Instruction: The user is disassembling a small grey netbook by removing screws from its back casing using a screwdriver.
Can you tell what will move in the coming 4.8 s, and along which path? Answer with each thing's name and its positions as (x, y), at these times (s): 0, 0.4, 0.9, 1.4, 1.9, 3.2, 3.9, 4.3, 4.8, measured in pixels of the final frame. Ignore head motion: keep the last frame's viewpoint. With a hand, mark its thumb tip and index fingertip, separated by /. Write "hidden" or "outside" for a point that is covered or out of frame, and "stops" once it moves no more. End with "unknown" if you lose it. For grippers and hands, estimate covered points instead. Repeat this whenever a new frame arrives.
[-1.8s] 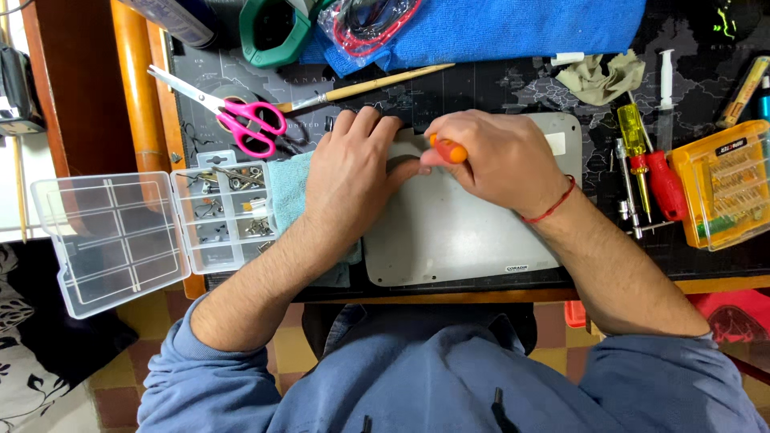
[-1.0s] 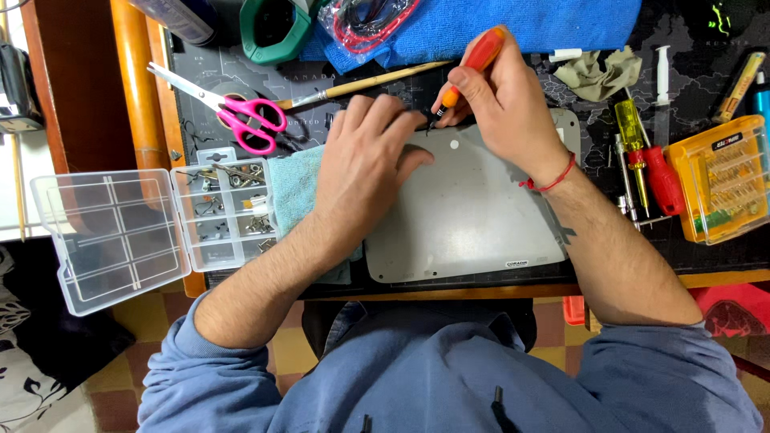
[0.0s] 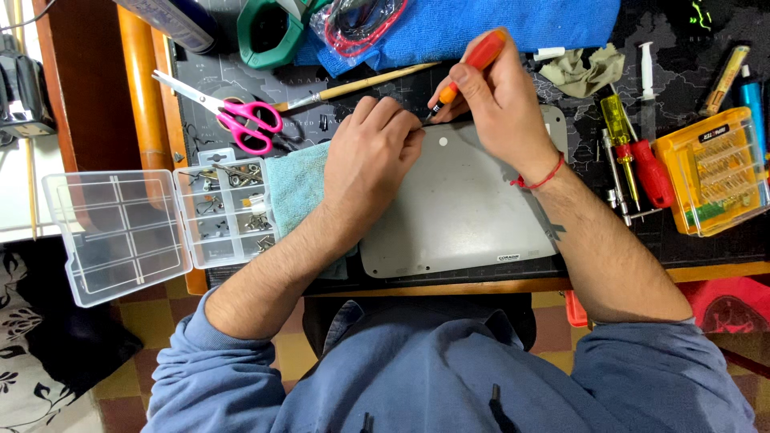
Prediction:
red and orange screwdriver: (469, 70) (483, 71) (490, 71) (489, 66) (488, 69) (314, 183) (316, 183) (318, 182) (399, 146)
left hand: (414, 129)/(408, 136) (401, 121)/(401, 121) (394, 134)/(400, 131) (393, 146)/(390, 133) (389, 142)/(394, 129) (253, 236)/(248, 232) (191, 250)/(186, 235) (163, 262)/(155, 242) (330, 245)/(340, 234)
right hand: (457, 66)/(465, 66) (480, 57)/(479, 62) (489, 58)/(488, 59) (483, 57)/(484, 60) (480, 60)/(484, 66) (296, 187)/(308, 168) (305, 182)/(318, 170) (305, 181)/(321, 168) (390, 153)/(398, 128)

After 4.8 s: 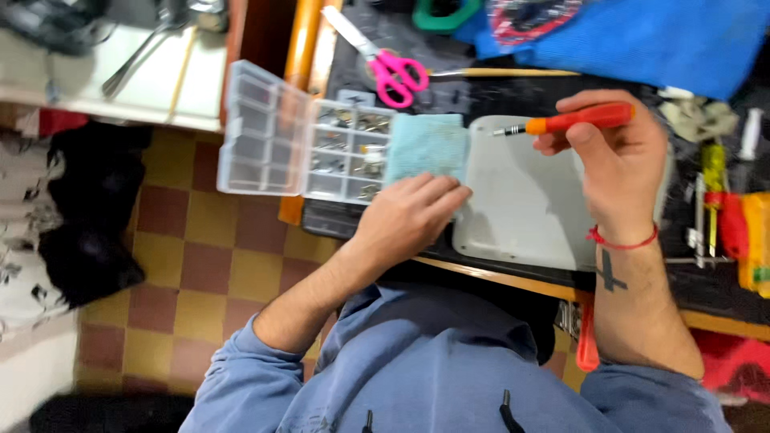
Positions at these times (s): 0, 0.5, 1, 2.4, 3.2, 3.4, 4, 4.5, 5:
red and orange screwdriver: (570, 121) (710, 95) (721, 99) (706, 115) (700, 121) (705, 121) (665, 153) (687, 114) (692, 104)
left hand: (452, 200)/(464, 192) (568, 171)/(568, 162) (614, 161)/(621, 113) (605, 164)/(608, 129) (606, 154)/(615, 138) (602, 154)/(615, 137) (601, 156)/(605, 143) (600, 155)/(608, 141) (602, 152)/(613, 137)
right hand: (572, 122)/(566, 108) (691, 95)/(703, 94) (701, 101)/(708, 93) (688, 120)/(686, 114) (664, 126)/(673, 118) (669, 127)/(685, 117) (644, 145)/(652, 140) (656, 124)/(660, 118) (666, 111)/(664, 110)

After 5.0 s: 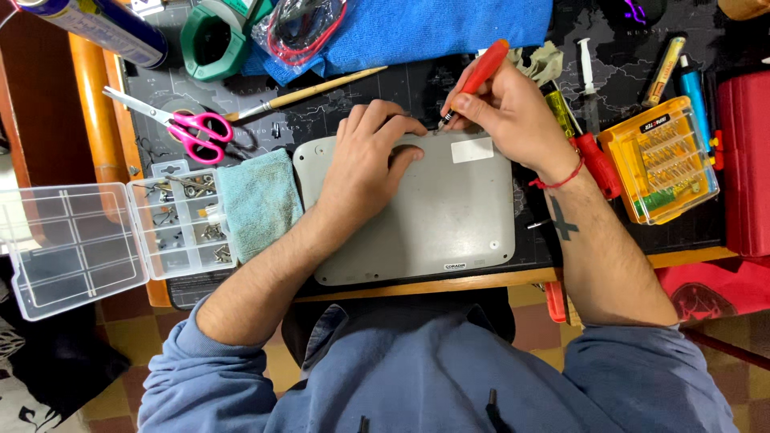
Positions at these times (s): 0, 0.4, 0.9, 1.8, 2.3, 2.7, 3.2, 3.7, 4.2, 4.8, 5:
red and orange screwdriver: (475, 81) (484, 87) (481, 99) (457, 114) (476, 83) (486, 81) (485, 92) (460, 98) (483, 146) (496, 116) (488, 115)
left hand: (418, 152)/(420, 134) (418, 151)/(420, 134) (418, 152)/(420, 133) (419, 152)/(421, 130) (422, 152)/(422, 131) (424, 151)/(425, 133) (422, 151)/(423, 132) (422, 151)/(424, 131) (428, 150)/(426, 129) (427, 147)/(433, 122) (426, 148)/(432, 121)
right hand: (454, 95)/(456, 93) (457, 104)/(465, 91) (455, 113)/(460, 102) (436, 128)/(444, 115) (451, 97)/(458, 91) (458, 98)/(466, 87) (457, 110)/(464, 98) (443, 121)/(446, 109) (452, 151)/(458, 143) (461, 131)/(479, 114) (456, 130)/(468, 112)

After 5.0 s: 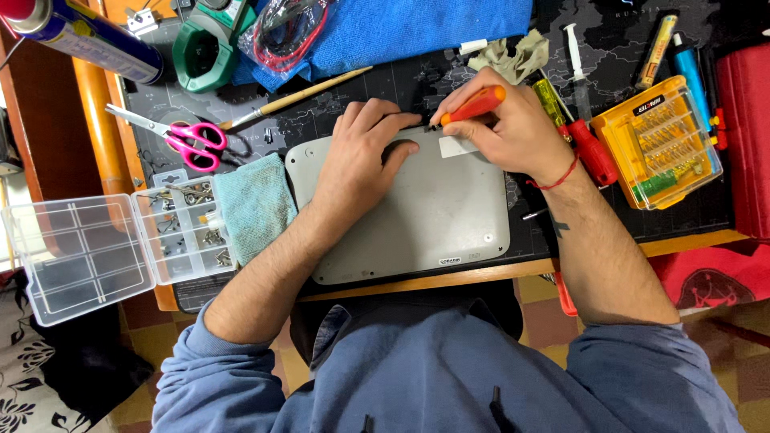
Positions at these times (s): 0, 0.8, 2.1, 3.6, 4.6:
red and orange screwdriver: (470, 107) (458, 161) (466, 184) (454, 85) (456, 189)
right hand: (440, 124)/(451, 105) (434, 158)/(438, 151) (444, 156)/(451, 164) (432, 109)/(432, 110) (436, 168)/(438, 165)

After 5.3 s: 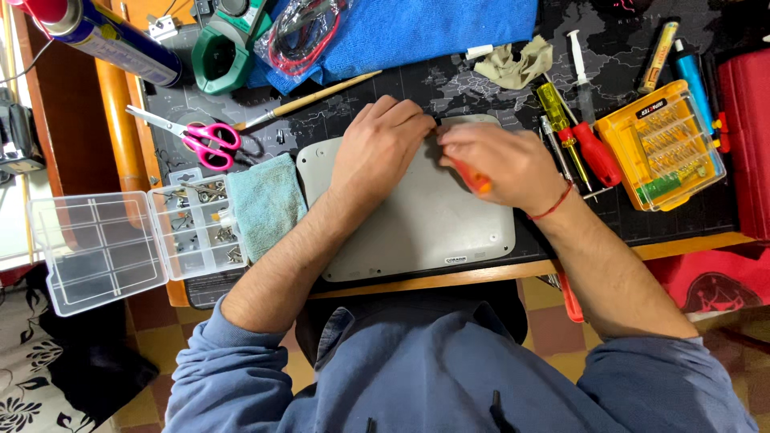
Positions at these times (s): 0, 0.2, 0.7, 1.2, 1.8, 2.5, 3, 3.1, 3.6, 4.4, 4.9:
red and orange screwdriver: (469, 173) (492, 142) (488, 128) (483, 127) (489, 120) (496, 106) (464, 152) (429, 169) (254, 254) (264, 225) (344, 158)
left hand: (427, 128)/(427, 131) (430, 129)/(426, 130) (426, 123)/(423, 121) (422, 130)/(423, 124) (415, 138)/(429, 112) (423, 128)/(434, 124) (366, 156)/(373, 155) (332, 185)/(334, 178) (115, 286)/(122, 277) (157, 259)/(148, 242) (197, 234)/(202, 221)
right hand: (442, 163)/(450, 160) (456, 134)/(470, 130) (458, 126)/(471, 123) (451, 133)/(467, 123) (453, 129)/(469, 115) (462, 115)/(472, 104) (421, 169)/(436, 146) (398, 183)/(404, 163) (248, 267)/(229, 251) (261, 243)/(246, 228) (326, 171)/(335, 149)

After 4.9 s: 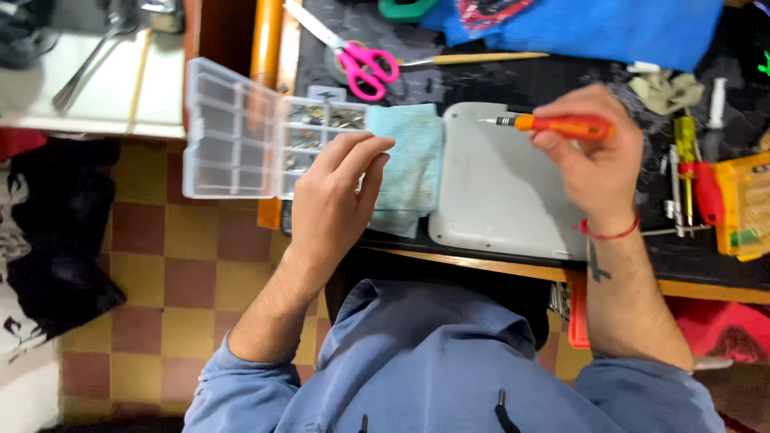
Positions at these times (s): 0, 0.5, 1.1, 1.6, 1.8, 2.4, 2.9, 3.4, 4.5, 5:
red and orange screwdriver: (556, 125) (615, 74) (587, 84) (544, 114) (536, 115) (547, 91) (553, 87) (559, 81) (554, 87) (546, 106)
left hand: (378, 155)/(388, 143) (515, 136)/(500, 84) (512, 151)/(490, 103) (510, 152)/(484, 106) (511, 155)/(485, 108) (510, 158)/(483, 113) (505, 155)/(486, 109) (506, 156)/(488, 107) (504, 155)/(484, 110) (504, 151)/(478, 115)
right hand: (534, 132)/(541, 114) (593, 80)/(635, 38) (566, 101)/(614, 45) (534, 123)/(548, 92) (525, 123)/(528, 97) (545, 100)/(539, 68) (551, 93)/(548, 72) (558, 88)/(560, 67) (551, 94)/(547, 65) (536, 108)/(539, 87)

